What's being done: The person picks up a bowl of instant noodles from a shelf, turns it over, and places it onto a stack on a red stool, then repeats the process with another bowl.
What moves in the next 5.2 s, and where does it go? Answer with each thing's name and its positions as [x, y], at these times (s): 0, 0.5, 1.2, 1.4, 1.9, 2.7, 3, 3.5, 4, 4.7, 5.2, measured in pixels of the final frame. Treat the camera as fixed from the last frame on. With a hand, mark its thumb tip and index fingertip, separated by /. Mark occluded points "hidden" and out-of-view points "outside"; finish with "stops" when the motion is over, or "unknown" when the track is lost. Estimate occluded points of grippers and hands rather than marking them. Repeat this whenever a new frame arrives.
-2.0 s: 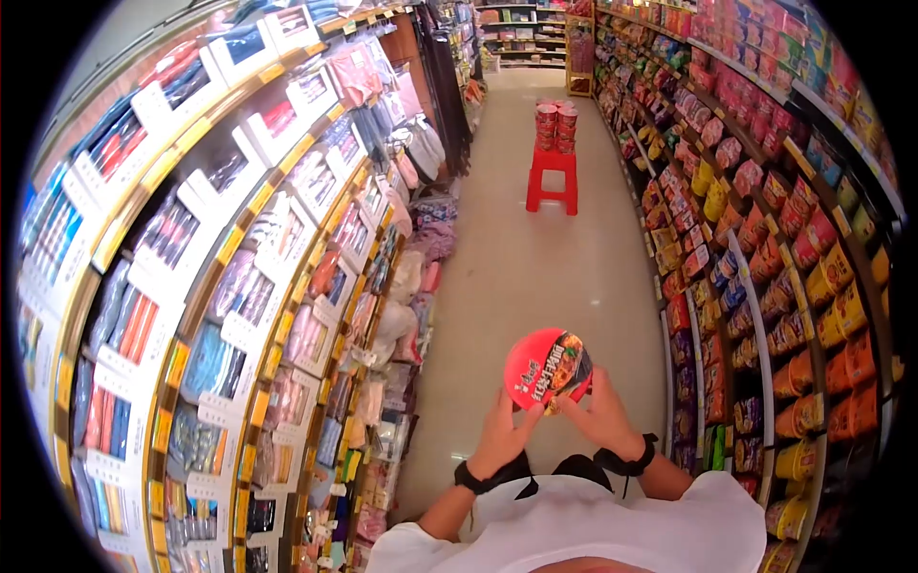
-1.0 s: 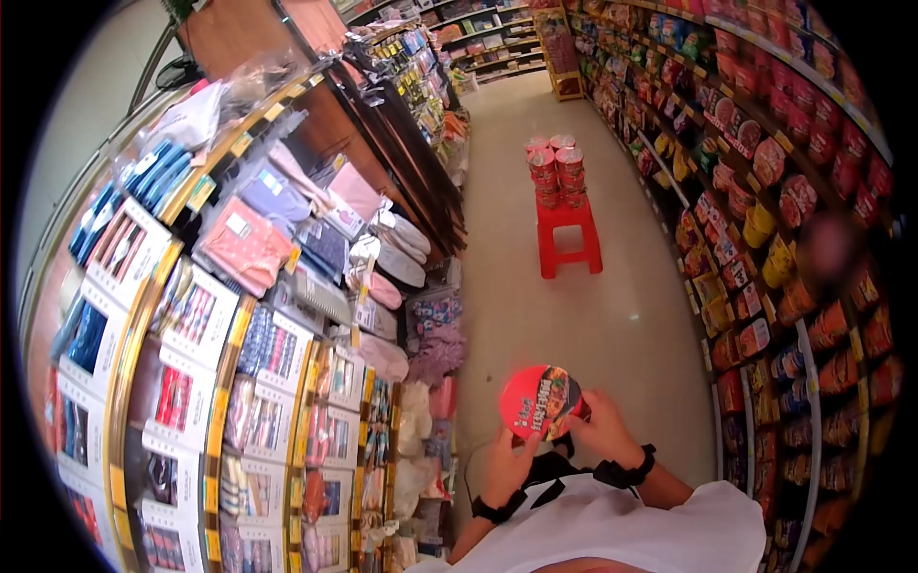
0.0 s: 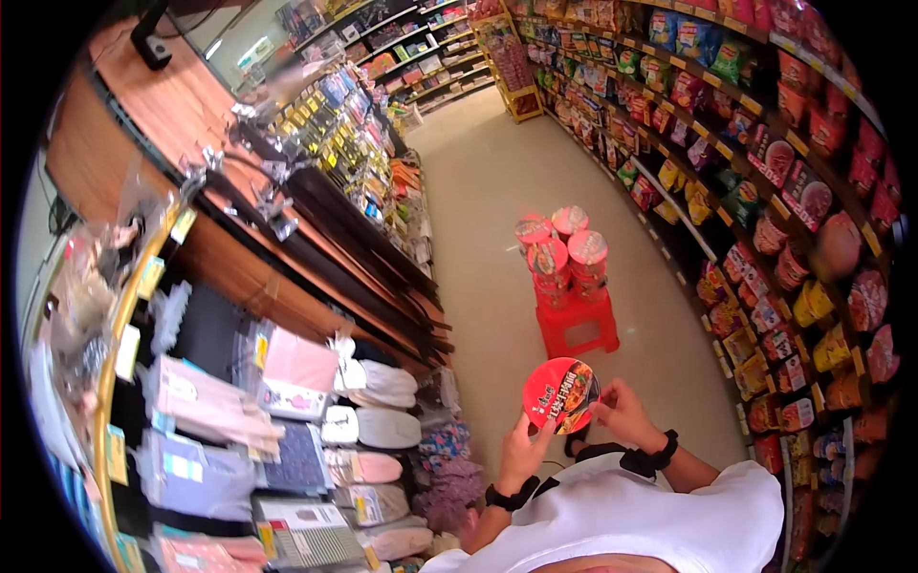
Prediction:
red instant noodle bowl: [561, 395] [514, 268] [524, 207] [531, 210] [532, 212] hidden hidden hidden hidden hidden hidden
left hand: [552, 418]/[543, 407] [506, 291]/[504, 287] [511, 213]/[516, 211] [518, 215]/[524, 212] [519, 225]/[519, 213] [605, 477]/[618, 490] [650, 525]/[655, 537] outside unknown
right hand: [591, 400]/[601, 395] [540, 276]/[547, 268] [526, 218]/[539, 216] [531, 222]/[546, 219] [539, 238]/[547, 241] [625, 466]/[634, 473] [665, 522]/[673, 525] outside unknown

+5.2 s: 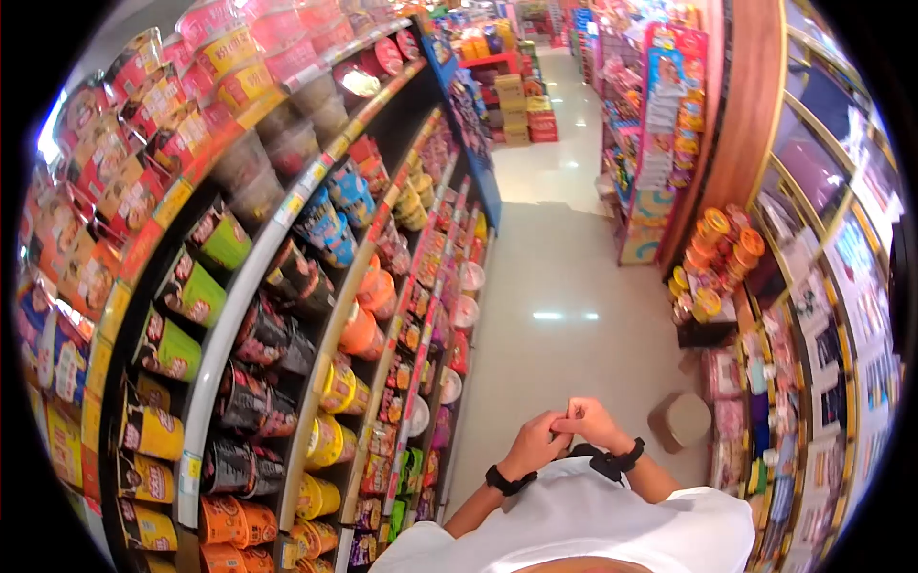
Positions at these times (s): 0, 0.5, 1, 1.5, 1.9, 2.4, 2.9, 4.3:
red instant noodle bowl: hidden hidden hidden hidden hidden hidden [396, 128] [543, 361]
left hand: [567, 428]/[567, 414] [501, 302]/[498, 297] [462, 177]/[462, 178] [422, 153]/[414, 151] [385, 139]/[372, 143] [381, 146]/[376, 145] [427, 132]/[409, 127] [568, 344]/[566, 344]
right hand: [556, 416]/[573, 418] [491, 297]/[494, 297] [451, 184]/[453, 181] [413, 143]/[409, 140] [392, 133]/[388, 135] [383, 150]/[378, 150] [412, 126]/[405, 127] [515, 352]/[518, 360]

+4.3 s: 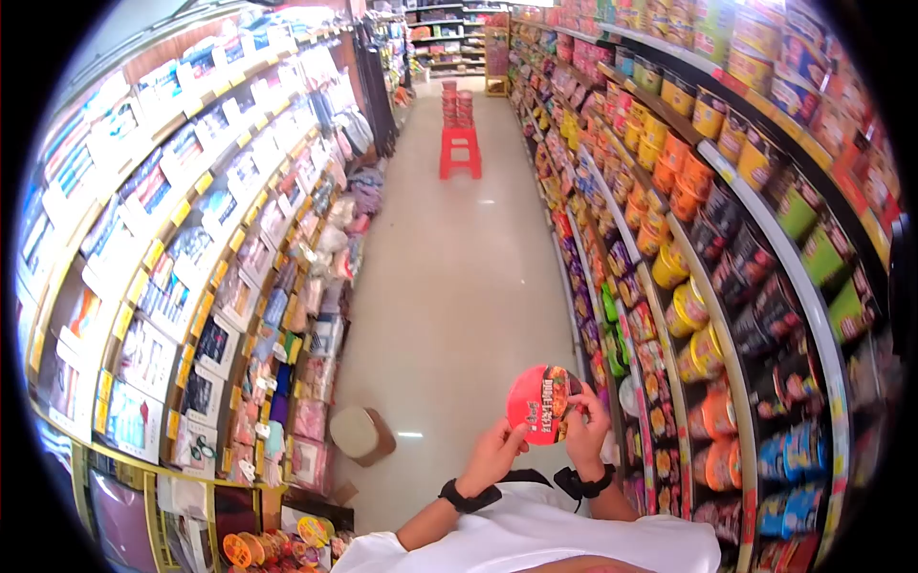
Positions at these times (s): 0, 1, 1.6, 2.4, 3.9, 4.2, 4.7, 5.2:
red instant noodle bowl: [545, 404] [512, 161] [493, 127] [464, 88] [465, 74] stops
left hand: [521, 423]/[520, 433] [499, 185]/[499, 190] [483, 146]/[479, 154] [455, 102]/[454, 108] [464, 86]/[460, 87] [463, 85]/[458, 87] [462, 85]/[459, 86] [475, 99]/[478, 101]
right hand: [574, 410]/[571, 400] [533, 176]/[539, 172] [506, 143]/[511, 142] [475, 101]/[478, 102] [473, 83]/[477, 83] [471, 85]/[474, 84] [473, 86]/[478, 85] [492, 94]/[497, 95]

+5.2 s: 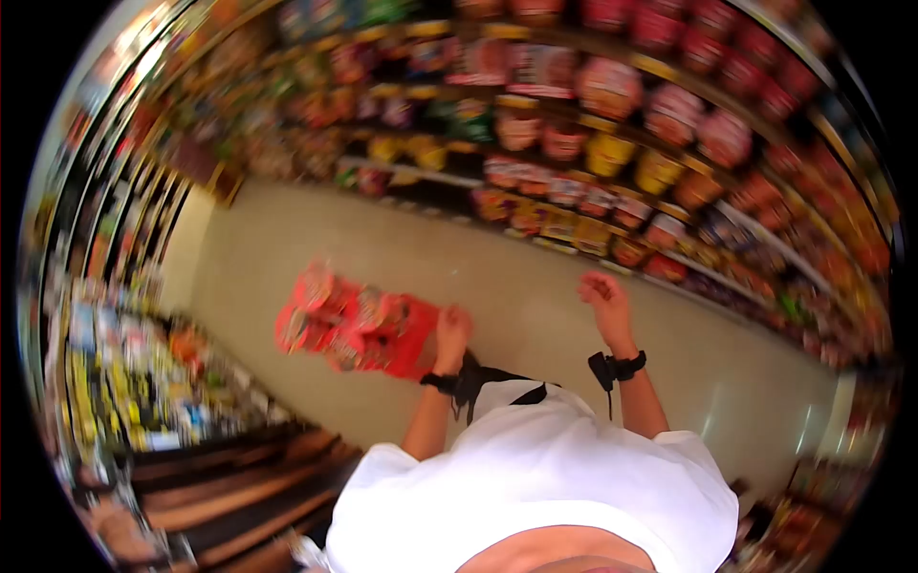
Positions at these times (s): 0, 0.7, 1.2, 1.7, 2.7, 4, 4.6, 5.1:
left hand: [464, 310]/[458, 298] [713, 384]/[715, 381] [794, 383]/[801, 390] [833, 391]/[839, 396] [867, 413]/[869, 417] unknown
right hand: [583, 286]/[585, 272] [742, 386]/[742, 380] [806, 380]/[808, 377] [843, 391]/[844, 390] [870, 411]/[869, 412] unknown

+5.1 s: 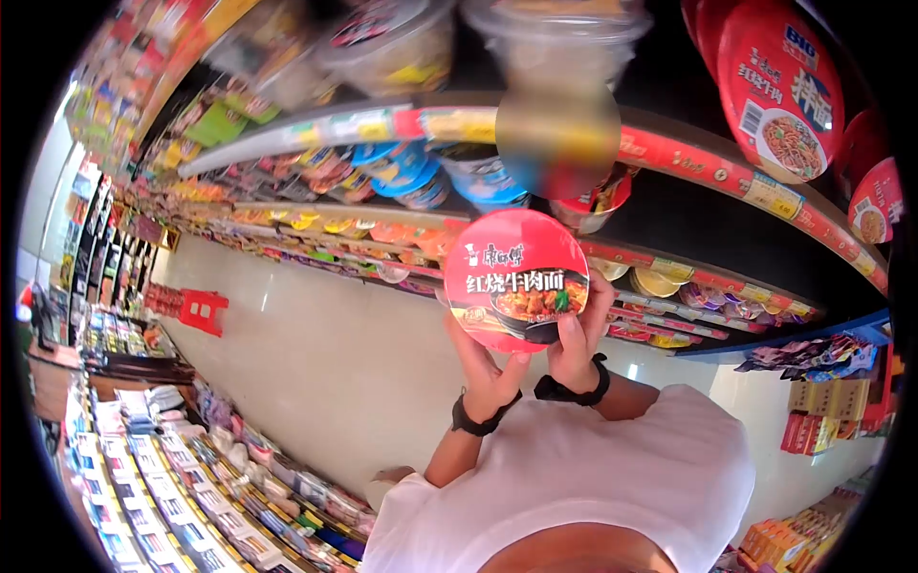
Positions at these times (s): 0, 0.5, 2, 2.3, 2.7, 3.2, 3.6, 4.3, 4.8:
red instant noodle bowl: [516, 281] [278, 387] [159, 337] [161, 334] [143, 341] [142, 345] [129, 328] [133, 306] [144, 304]
left hand: [526, 344]/[463, 292] [319, 418]/[280, 398] [171, 348]/[170, 351] [170, 344]/[169, 346] [154, 351]/[155, 352] [151, 352]/[154, 354] [135, 335]/[137, 335] [138, 313]/[140, 314] [149, 311]/[152, 312]
right hand: [567, 310]/[581, 257] [307, 397]/[315, 354] [165, 332]/[168, 322] [169, 330]/[174, 323] [146, 338]/[148, 331] [146, 343]/[149, 337] [136, 328]/[138, 323] [140, 307]/[141, 302] [151, 304]/[153, 301]

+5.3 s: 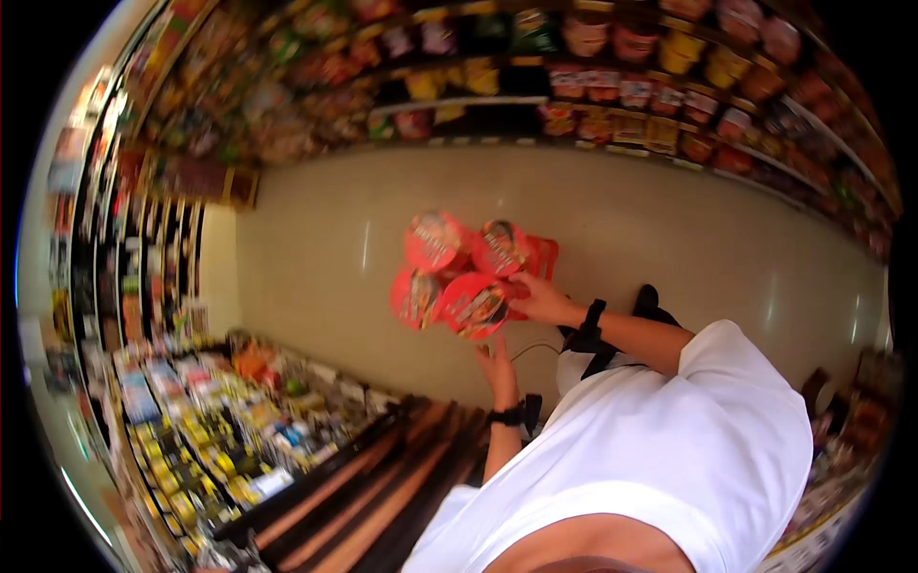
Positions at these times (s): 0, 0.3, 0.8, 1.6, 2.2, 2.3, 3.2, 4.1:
red instant noodle bowl: [475, 305] [494, 306] hidden hidden hidden hidden hidden hidden
left hand: [497, 334]/[481, 333] [590, 307]/[578, 294] [789, 315]/[797, 303] [868, 352]/[867, 355] unknown
right hand: [514, 297]/[508, 273] [596, 279]/[593, 261] [796, 305]/[796, 290] [882, 350]/[873, 347] unknown

